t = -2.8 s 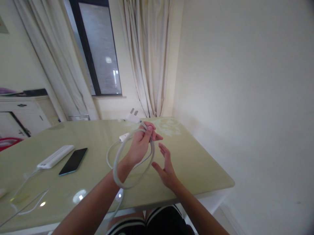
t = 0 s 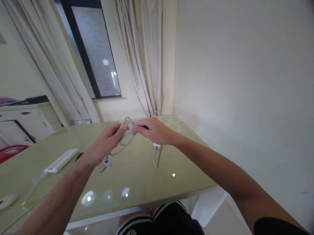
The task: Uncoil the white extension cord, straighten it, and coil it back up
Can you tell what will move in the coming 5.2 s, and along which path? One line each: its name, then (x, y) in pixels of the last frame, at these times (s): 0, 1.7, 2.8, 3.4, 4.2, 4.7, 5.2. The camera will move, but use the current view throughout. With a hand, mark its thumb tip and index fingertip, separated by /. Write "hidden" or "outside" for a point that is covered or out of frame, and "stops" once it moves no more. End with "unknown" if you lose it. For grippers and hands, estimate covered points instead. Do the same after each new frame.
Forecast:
white extension cord: (129, 137) (145, 160) (163, 148) (171, 136) stops
left hand: (130, 127)/(128, 132) (142, 143)/(143, 142) (149, 142)/(149, 141) (139, 151)/(142, 150) (144, 148)/(147, 152) stops
right hand: (132, 129)/(133, 135) (133, 154)/(122, 152) (155, 135)/(157, 137) (172, 127)/(173, 123) (144, 148)/(143, 147) (147, 147)/(147, 148) (149, 146)/(148, 147)

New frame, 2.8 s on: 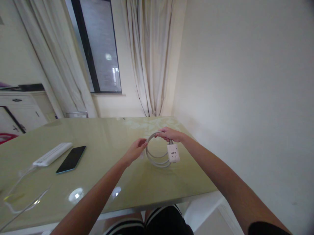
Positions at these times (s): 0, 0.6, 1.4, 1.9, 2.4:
white extension cord: (161, 150) (169, 138) stops
left hand: (148, 143)/(147, 142) (136, 151)/(139, 150) (142, 148)/(143, 153) stops
right hand: (155, 136)/(156, 139) (171, 129)/(172, 125) (142, 148)/(140, 147) (145, 147)/(144, 149) (146, 147)/(146, 148)

